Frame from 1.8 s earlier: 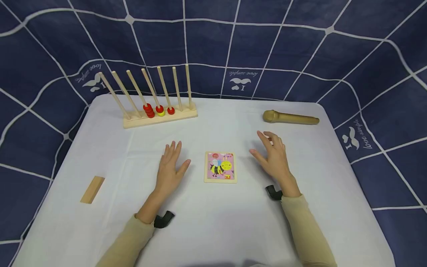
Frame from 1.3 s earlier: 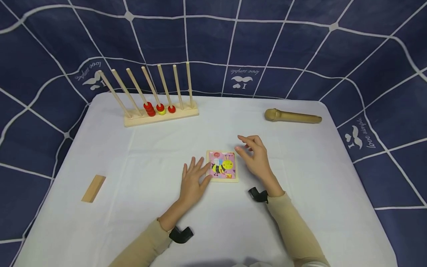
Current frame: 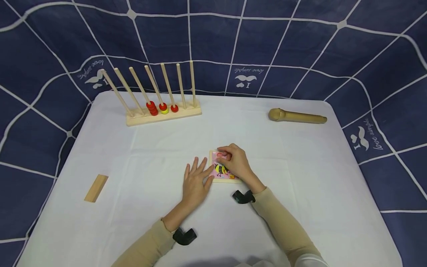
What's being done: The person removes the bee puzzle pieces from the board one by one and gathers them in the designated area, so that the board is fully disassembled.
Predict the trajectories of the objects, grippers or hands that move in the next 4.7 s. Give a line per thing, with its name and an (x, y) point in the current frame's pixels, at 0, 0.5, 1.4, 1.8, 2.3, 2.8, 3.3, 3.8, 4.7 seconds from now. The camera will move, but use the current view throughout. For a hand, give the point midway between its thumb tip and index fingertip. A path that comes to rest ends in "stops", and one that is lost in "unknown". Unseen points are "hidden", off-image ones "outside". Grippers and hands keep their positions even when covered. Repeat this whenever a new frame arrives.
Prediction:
pink corner puzzle piece with red patch: (217, 156) (217, 156) (215, 156) (226, 149) (266, 145) stops
right hand: (215, 156) (214, 157) (214, 156) (227, 148) (267, 143) (271, 145) (271, 145) (271, 144) (226, 153)

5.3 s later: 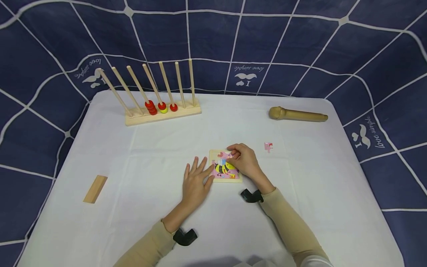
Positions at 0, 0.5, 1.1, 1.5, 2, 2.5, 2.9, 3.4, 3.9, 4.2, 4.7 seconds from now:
pink edge puzzle piece with red and blue patches: (225, 155) (225, 155) (225, 155) (224, 154) (243, 146) (278, 142) (281, 145) (279, 147) (278, 147) (277, 147) hidden
right hand: (225, 156) (225, 157) (225, 157) (227, 154) (246, 143) (284, 139) (286, 142) (284, 143) (284, 144) (285, 143) (267, 143)

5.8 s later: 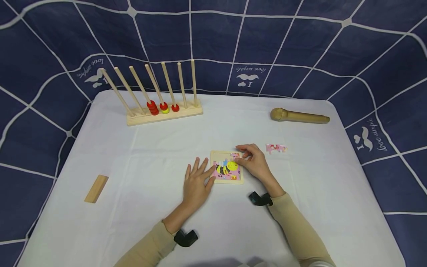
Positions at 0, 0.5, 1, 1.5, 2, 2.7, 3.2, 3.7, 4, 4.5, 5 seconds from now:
pink corner puzzle piece with yellow tab: (235, 156) (235, 156) (235, 157) (236, 156) (237, 154) (284, 145) (294, 147) (291, 149) stops
right hand: (234, 154) (234, 158) (234, 158) (234, 158) (238, 152) (286, 142) (299, 144) (295, 145) (295, 145) (295, 144) (269, 145)

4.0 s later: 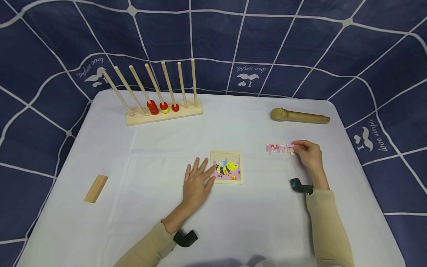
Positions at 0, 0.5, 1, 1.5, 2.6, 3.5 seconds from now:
right hand: (295, 145) (296, 144) (270, 145) (229, 155) (217, 166) (217, 166)

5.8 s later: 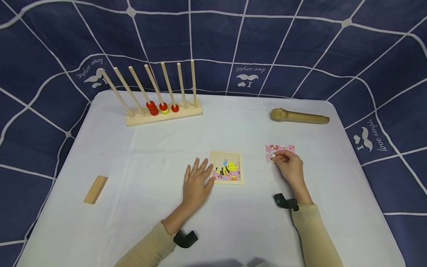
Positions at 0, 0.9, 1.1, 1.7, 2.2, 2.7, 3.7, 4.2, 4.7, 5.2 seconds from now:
puzzle piece with blue wing and bee stripes: (226, 166) (226, 166) (226, 166) (226, 166) (226, 166) (226, 166) (226, 166) (225, 167) (224, 166) (245, 155)
right hand: (275, 157) (274, 157) (275, 157) (253, 156) (227, 163) (225, 166) (225, 168) (225, 168) (225, 166) (246, 154)

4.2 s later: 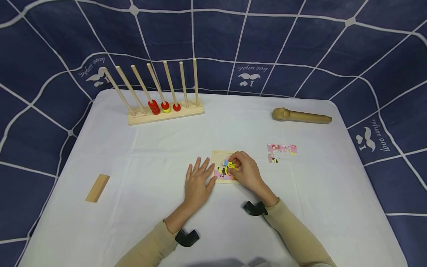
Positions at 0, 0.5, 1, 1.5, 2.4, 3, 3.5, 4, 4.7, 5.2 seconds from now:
puzzle piece with blue wing and bee stripes: (227, 166) (226, 165) (247, 154) (279, 151) (284, 157) stops
right hand: (227, 167) (227, 166) (248, 154) (282, 151) (290, 155) (288, 156) (288, 157) (288, 158) (250, 158) (236, 164)

